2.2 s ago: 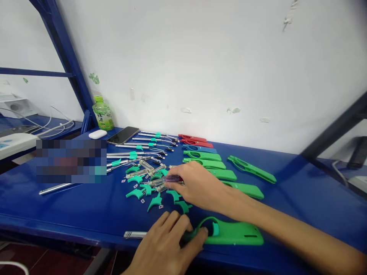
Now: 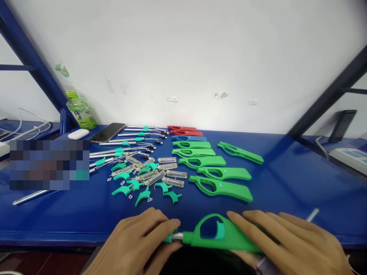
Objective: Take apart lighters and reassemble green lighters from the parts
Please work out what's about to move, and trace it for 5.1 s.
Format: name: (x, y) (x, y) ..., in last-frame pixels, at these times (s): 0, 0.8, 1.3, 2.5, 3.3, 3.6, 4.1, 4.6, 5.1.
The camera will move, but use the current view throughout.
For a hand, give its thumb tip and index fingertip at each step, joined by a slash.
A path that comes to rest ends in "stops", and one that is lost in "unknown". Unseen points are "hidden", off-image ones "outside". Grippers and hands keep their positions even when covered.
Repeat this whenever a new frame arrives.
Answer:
purple-handled screwdriver: (278, 252) (255, 248) (229, 242) (275, 240) (272, 234) (268, 226) (267, 231) (270, 239) (274, 249)
green lighter cover half: (227, 235) (226, 220) (220, 221) (294, 198) stops
green lighter base half: (227, 243) (225, 227) (219, 228) (231, 220) (226, 219) (227, 220) (231, 224) (232, 222) (227, 225)
metal nozzle tube with teal slider: (172, 237) (160, 221) (160, 220) (153, 218) (160, 216) stops
teal trigger piece: (220, 230) (212, 223) (212, 223) (211, 219) (132, 200) (127, 200) (116, 199) stops
left hand: (174, 245)/(179, 226) (160, 224)/(180, 218) (167, 221)/(183, 211) (195, 213)/(205, 216) (117, 202)/(121, 197) unknown
right hand: (241, 238)/(227, 216) (227, 233)/(217, 209) (204, 224)/(201, 214) (249, 219)/(234, 208) (244, 219)/(232, 211) (242, 218)/(231, 213) (252, 216)/(236, 213) (280, 223)/(245, 204) (253, 224)/(229, 211)

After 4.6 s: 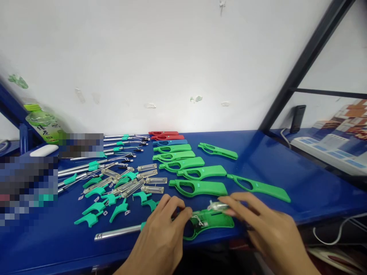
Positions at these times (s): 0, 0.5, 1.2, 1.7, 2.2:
purple-handled screwdriver: (241, 231) (243, 240) (198, 214) (220, 220) (234, 230)
green lighter base half: (209, 222) (203, 226) (192, 228) (197, 225) (201, 222)
metal nozzle tube with teal slider: (133, 230) (134, 230) (133, 231) (141, 228) (134, 232)
clear fuel tank: (220, 207) (209, 217) (177, 201) (171, 201) (171, 201)
left hand: (176, 213)/(194, 214) (182, 221)/(196, 219) (125, 199)/(129, 204) (142, 222)/(151, 209) (150, 229)/(163, 217)
right hand: (251, 214)/(221, 201) (227, 219)/(205, 211) (179, 202)/(177, 199) (192, 211)/(188, 203) (209, 226)/(200, 212)

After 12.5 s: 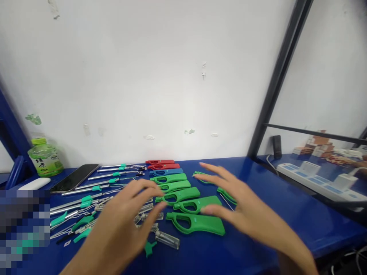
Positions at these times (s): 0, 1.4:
green lighter cover half: (228, 196) (244, 200)
left hand: (163, 207)/(160, 197) (147, 192)/(129, 217)
right hand: (202, 211)/(195, 176) (245, 202)/(244, 197)

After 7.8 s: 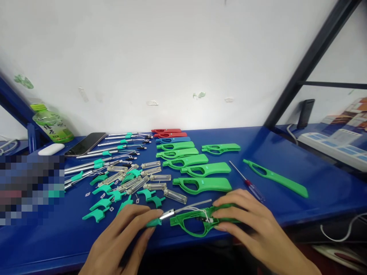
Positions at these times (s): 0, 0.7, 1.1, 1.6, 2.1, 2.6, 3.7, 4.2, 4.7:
metal nozzle tube with teal slider: (147, 224) (153, 225) (153, 223) (153, 223) (153, 223) (153, 224) (151, 224) (140, 228) (141, 228)
teal trigger piece: (157, 201) (157, 201) (157, 201) (157, 201) (157, 201) (157, 201) (173, 210) (199, 222) (200, 221)
left hand: (152, 230)/(161, 214) (154, 233)/(167, 215) (151, 232)/(167, 212) (140, 231)/(172, 214) (144, 232)/(169, 215) (155, 229)/(166, 216) (161, 206)/(165, 207) (172, 224)/(192, 212) (176, 220)/(195, 211)

